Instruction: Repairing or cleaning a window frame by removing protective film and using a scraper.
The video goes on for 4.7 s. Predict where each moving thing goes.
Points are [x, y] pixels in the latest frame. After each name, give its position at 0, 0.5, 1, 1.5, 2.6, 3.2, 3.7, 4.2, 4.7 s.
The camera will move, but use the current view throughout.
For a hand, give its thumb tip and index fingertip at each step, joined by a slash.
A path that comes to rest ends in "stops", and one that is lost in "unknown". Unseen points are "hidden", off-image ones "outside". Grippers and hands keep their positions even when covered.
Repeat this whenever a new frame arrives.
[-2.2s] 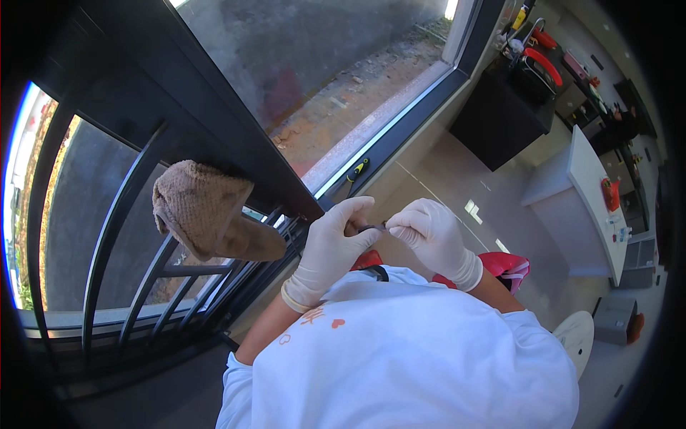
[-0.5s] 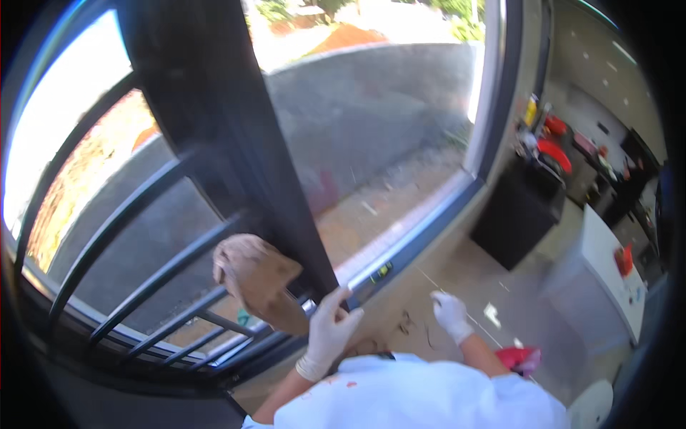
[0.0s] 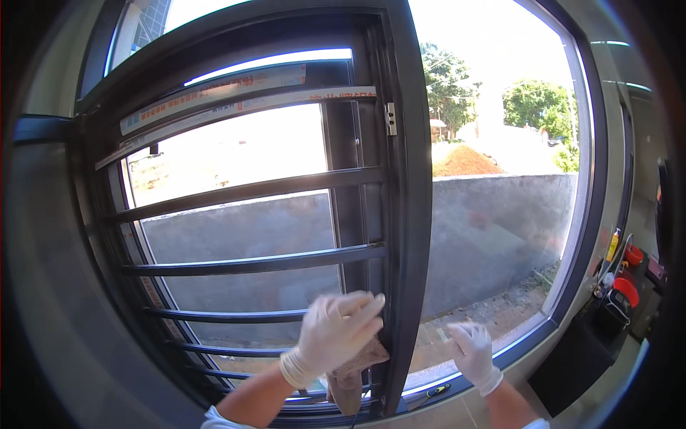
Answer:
left hand: [374, 324]/[380, 303] [352, 90]/[349, 69] [351, 93]/[356, 82] [356, 90]/[356, 82] stops
right hand: [450, 343]/[451, 327] [309, 246]/[311, 222] [295, 259]/[306, 242] [281, 273]/[291, 255] [281, 275]/[298, 262] stops

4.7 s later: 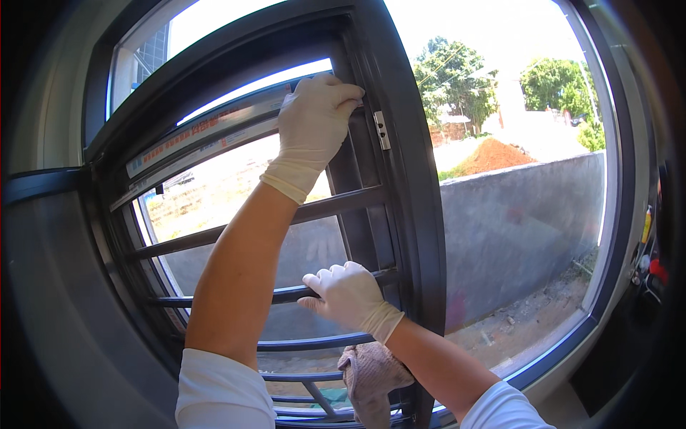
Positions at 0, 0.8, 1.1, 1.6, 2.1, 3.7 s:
left hand: [355, 100]/[356, 93] [350, 97]/[347, 88] [357, 101]/[352, 92] [368, 100]/[360, 102] [214, 155]/[207, 138] [111, 205]/[110, 202]
right hand: [303, 302]/[317, 286] [306, 302]/[314, 280] [306, 301]/[316, 284] [319, 298]/[324, 277] [318, 295]/[321, 275] [311, 295]/[330, 272]

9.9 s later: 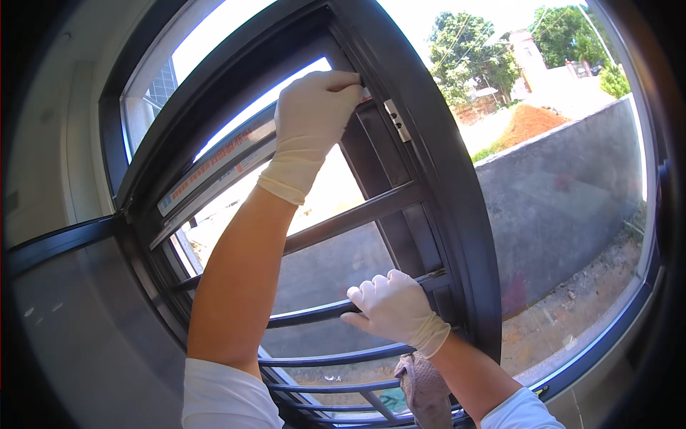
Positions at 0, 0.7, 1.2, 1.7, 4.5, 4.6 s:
right hand: [349, 317]/[365, 303] [348, 317]/[361, 299] [349, 318]/[358, 298] [351, 317]/[361, 298] [526, 412]/[526, 402] [522, 403]/[525, 391]

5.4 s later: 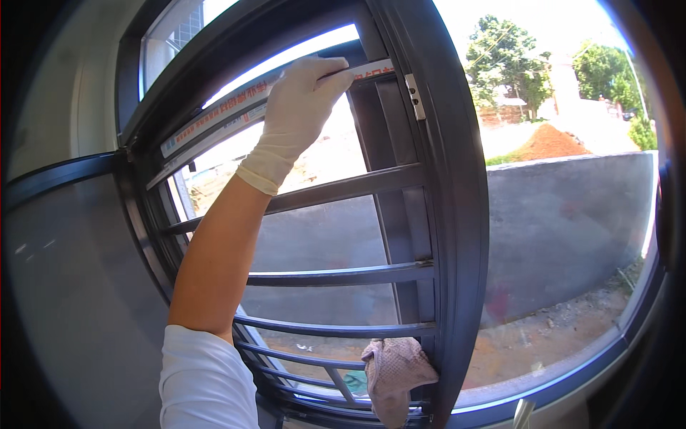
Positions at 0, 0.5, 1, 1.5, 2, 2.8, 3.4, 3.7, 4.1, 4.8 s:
metal scraper with black and yellow handle: [522, 416] [500, 281] [403, 140] [398, 133] [395, 132] [397, 131] [395, 130] [396, 131] [398, 134] [397, 129]
left hand: [350, 78]/[345, 67] [350, 75]/[341, 73] [359, 65]/[352, 70] [357, 75]/[350, 69] stops
right hand: outside [515, 333]/[532, 281] [437, 196]/[436, 148] [424, 186]/[426, 142] [413, 184]/[421, 143] [416, 183]/[426, 139] [410, 177]/[426, 139] [412, 182]/[425, 143] [418, 189]/[424, 140] [415, 181]/[426, 143]

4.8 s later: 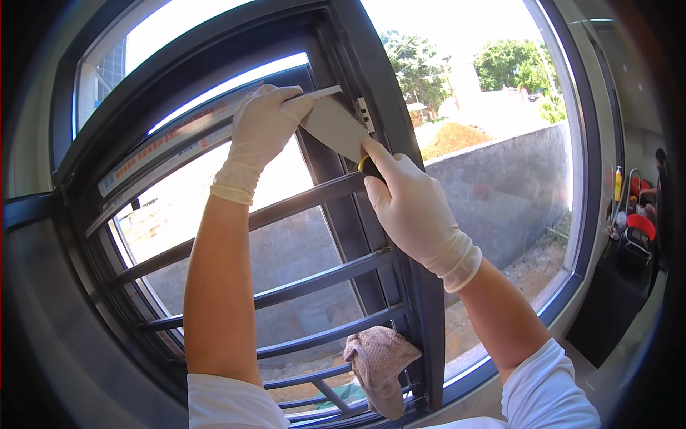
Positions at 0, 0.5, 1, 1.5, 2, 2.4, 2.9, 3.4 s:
metal scraper with black and yellow handle: [350, 143] [349, 149] [443, 203] [444, 204] [441, 202] stops
left hand: [306, 98]/[294, 91] [305, 95]/[296, 90] [344, 106]/[324, 85] [338, 92]/[321, 86] [332, 87]/[319, 86] [327, 97]/[317, 86] [334, 94]/[330, 92] [329, 93]/[322, 90]
right hand: [371, 181]/[374, 151] [378, 193]/[379, 156] [436, 248]/[447, 211] [436, 247]/[448, 212] [436, 248]/[445, 213] stops

